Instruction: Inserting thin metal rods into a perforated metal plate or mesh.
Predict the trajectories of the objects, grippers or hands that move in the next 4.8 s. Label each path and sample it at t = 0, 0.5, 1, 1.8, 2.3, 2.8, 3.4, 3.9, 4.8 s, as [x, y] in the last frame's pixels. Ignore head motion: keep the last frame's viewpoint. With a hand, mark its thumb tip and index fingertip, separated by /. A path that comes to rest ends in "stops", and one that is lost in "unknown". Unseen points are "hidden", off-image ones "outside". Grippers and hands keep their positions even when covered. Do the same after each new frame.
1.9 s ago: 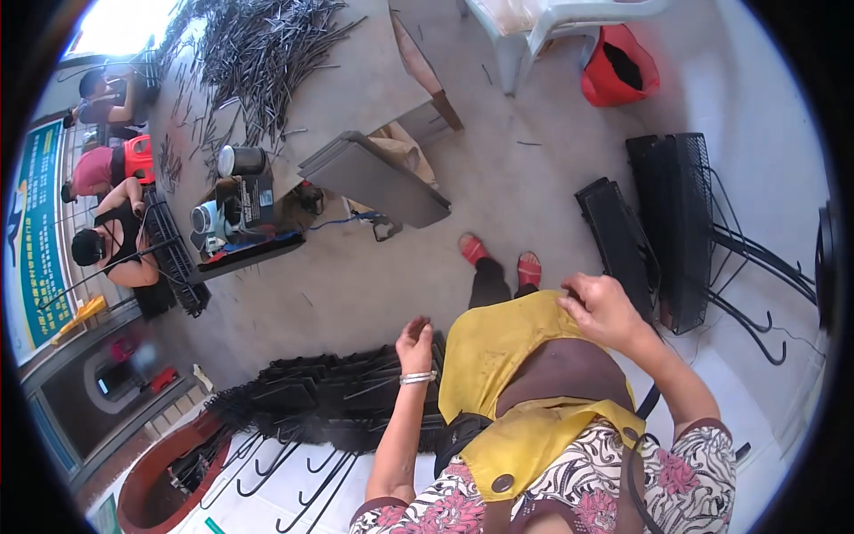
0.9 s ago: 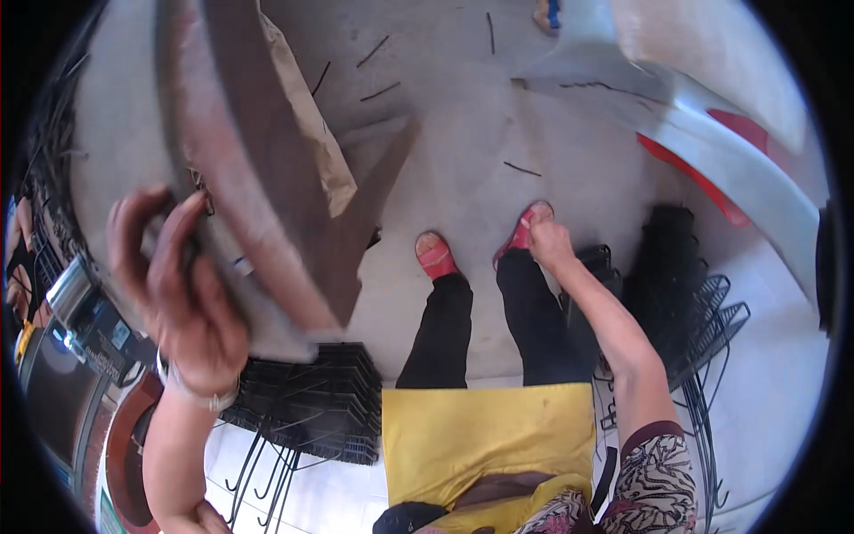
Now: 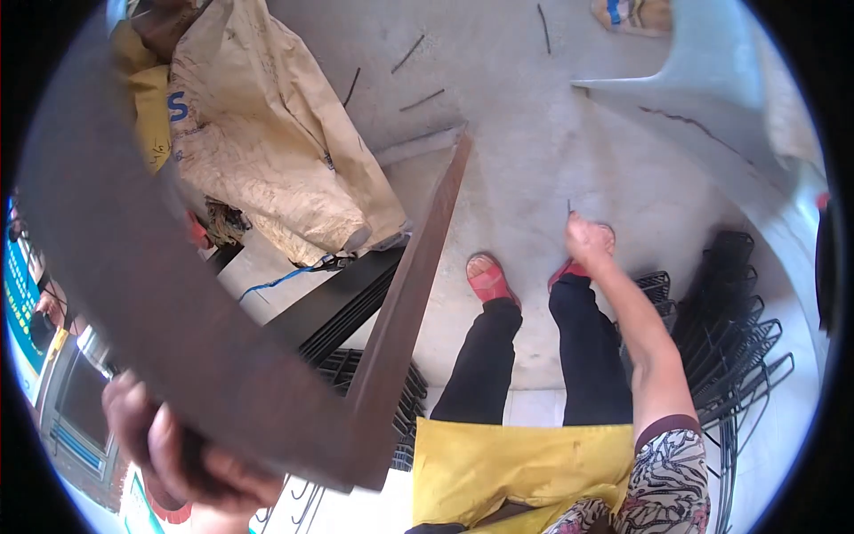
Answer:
black mesh rack with hook: [649, 299] [649, 299] [649, 299] [649, 299] [649, 299] [649, 299] [616, 332] [619, 344] [543, 390]
thin dark strip: [570, 210] [606, 264] hidden hidden hidden hidden hidden hidden hidden
left hand: [222, 464]/[148, 394] [295, 341]/[268, 307] [357, 315]/[340, 272] unknown
right hand: [574, 226]/[574, 227] [592, 272]/[597, 290] [622, 387]/[656, 335] [587, 433]/[589, 421] [545, 447]/[545, 438] [569, 448]/[562, 445] [657, 452]/[651, 451] [632, 478]/[619, 483] unknown

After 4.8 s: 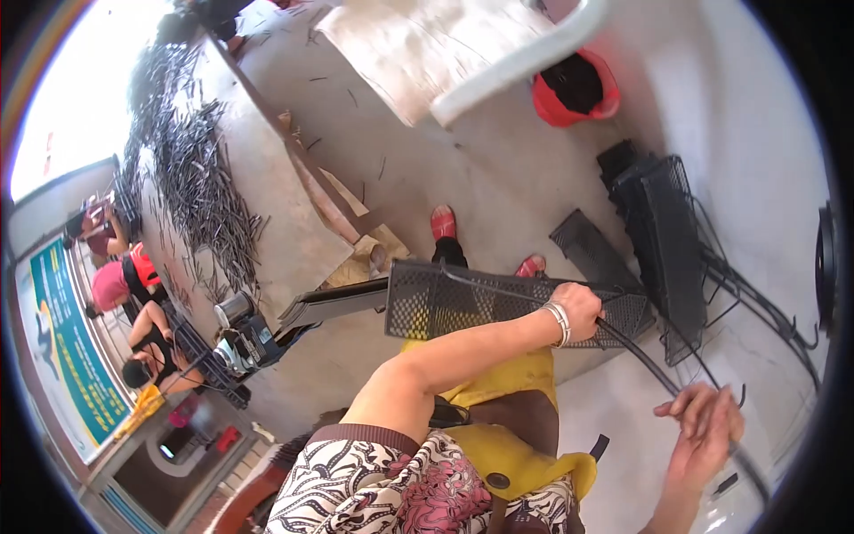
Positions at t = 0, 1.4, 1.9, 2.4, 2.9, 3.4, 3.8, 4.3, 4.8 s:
black mesh rack with hook: [507, 304] [373, 232] [337, 181] [348, 177] [358, 178] [295, 170] [293, 169] [300, 173] [308, 183]
pile of thin dark strips: [207, 194] [207, 194] [207, 194] [207, 194] [207, 194] [207, 194] [209, 186] [224, 194] [227, 205]
left hand: [600, 323]/[589, 318] [237, 311]/[254, 301] [208, 247]/[218, 238] [231, 209]/[236, 207] [234, 202]/[239, 202] [228, 224]/[238, 221] [226, 218]/[236, 216] [227, 209]/[228, 206] [221, 205]/[224, 205]
right hand: [732, 384]/[703, 419] [371, 73]/[376, 62] [310, 47]/[323, 40] [303, 49]/[313, 38] [307, 46]/[315, 35] [292, 52]/[300, 39] [246, 107]/[250, 100] [228, 163]/[234, 158] [249, 167]/[254, 169]

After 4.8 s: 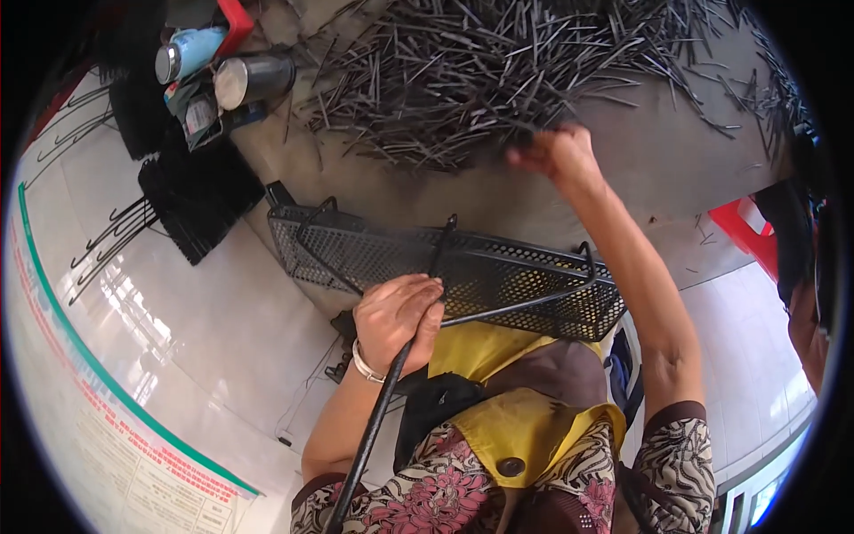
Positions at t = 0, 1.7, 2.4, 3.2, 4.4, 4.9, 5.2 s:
black mesh rack with hook: [447, 274] [522, 281] [556, 234] [560, 221] [504, 189] stops
white plastic armchair: [581, 344] [581, 344] [581, 344] [581, 344] [635, 333] [630, 315] [625, 298]
pile of thin dark strips: [480, 73] [499, 37] [540, 3] outside stops
left hand: [432, 307]/[434, 294] [495, 340]/[490, 326] [474, 256]/[465, 244] [437, 269]/[413, 232] [435, 385]/[431, 380] [424, 334]/[421, 335] [424, 318]/[422, 315]
right hand: [534, 130]/[528, 127] [558, 161]/[555, 153] [655, 84]/[655, 73] [720, 160]/[716, 152] [642, 338]/[653, 324] [639, 327]/[650, 328] [634, 320]/[644, 323]

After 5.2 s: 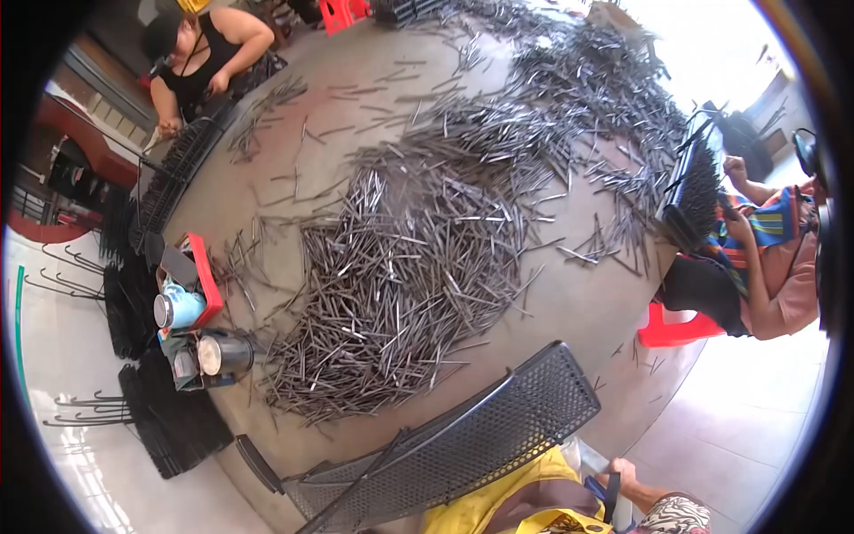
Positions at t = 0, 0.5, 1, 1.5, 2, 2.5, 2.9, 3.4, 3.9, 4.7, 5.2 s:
gray perforated sheet: hidden hidden hidden hidden hidden [274, 442] [263, 446] [283, 486] [319, 510] [340, 530] [345, 530]
white plastic armchair: [587, 467] [583, 465] [512, 512] [502, 508] stops
left hand: outside [386, 532]/[383, 523] [375, 513]/[372, 508] [321, 505]/[319, 500] [255, 459]/[254, 455] [259, 444]/[256, 441] [256, 452]/[246, 445] [275, 505]/[269, 503] [334, 529]/[329, 530] outside outside
right hand: [596, 480]/[609, 475] [591, 470]/[605, 463] [592, 439]/[603, 426] [612, 411]/[616, 411] [623, 424]/[626, 423] [629, 427]/[631, 426] [609, 440]/[613, 435] [609, 439]/[613, 434] [589, 426]/[590, 419] [521, 475]/[515, 466] [463, 495]/[455, 484]

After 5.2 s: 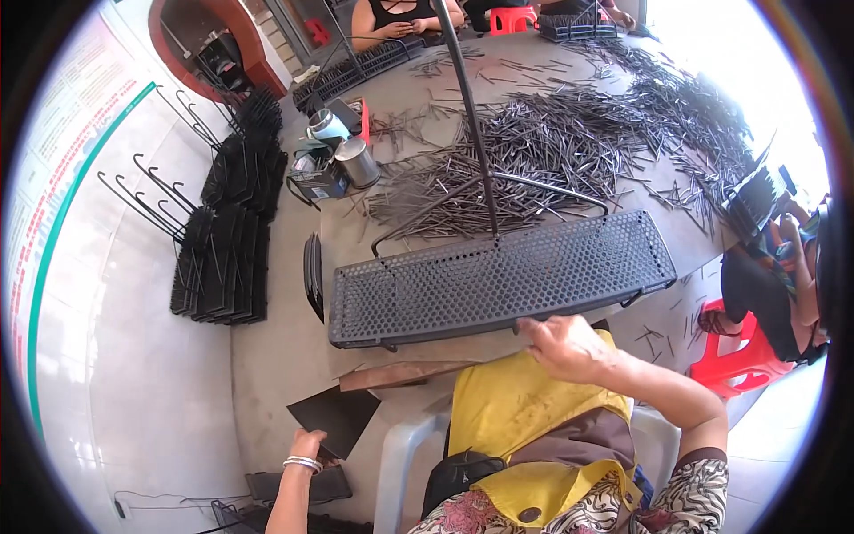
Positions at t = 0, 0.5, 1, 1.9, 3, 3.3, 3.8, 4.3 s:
gray perforated sheet: [334, 418] [329, 437] [300, 462] [360, 390] [559, 409] [585, 406] [630, 391] [679, 387]
left hand: [321, 431]/[324, 439] [282, 445]/[296, 442] [285, 466]/[302, 465] [323, 442]/[325, 441] [543, 373]/[515, 381] [592, 370]/[569, 363] [656, 354]/[636, 350] [569, 217]/[566, 190]
right hand: [529, 346]/[528, 319] [447, 400]/[444, 379] [358, 465]/[352, 449] [359, 425]/[361, 426] [618, 424]/[605, 399] [665, 431]/[653, 404] [688, 422]/[684, 400] [733, 425]/[732, 413]

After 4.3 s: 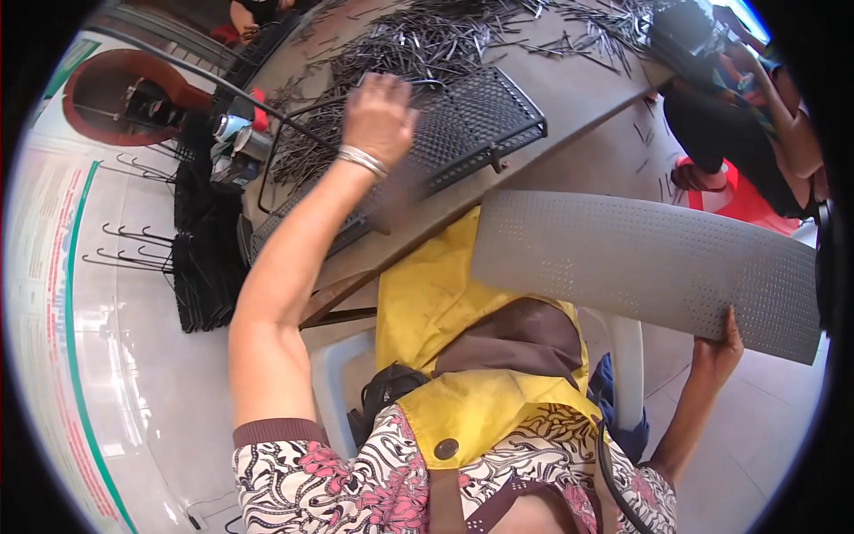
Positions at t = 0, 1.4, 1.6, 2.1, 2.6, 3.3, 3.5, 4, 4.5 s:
black mesh rack with hook: [414, 150] [418, 189] [417, 191] [415, 195] [421, 194] [417, 195] [410, 198] stops
gray perforated sheet: [647, 264] [612, 222] [595, 212] [597, 196] [612, 192] [641, 188] [629, 173] [644, 176] [612, 169]
left hand: [414, 111]/[402, 88] [417, 109]/[396, 100] [422, 106]/[402, 99] [429, 106]/[408, 99] [426, 99]/[408, 98] [433, 96]/[415, 98] [431, 98]/[419, 94] [347, 255]/[353, 258] [340, 251]/[346, 245]
right hand: [730, 312]/[728, 295] [703, 264]/[702, 255] [672, 245]/[669, 237] [618, 220]/[608, 215] [618, 217]/[610, 207] [671, 218]/[671, 212] [635, 216]/[630, 211] [658, 183]/[656, 187] [648, 183]/[647, 186]

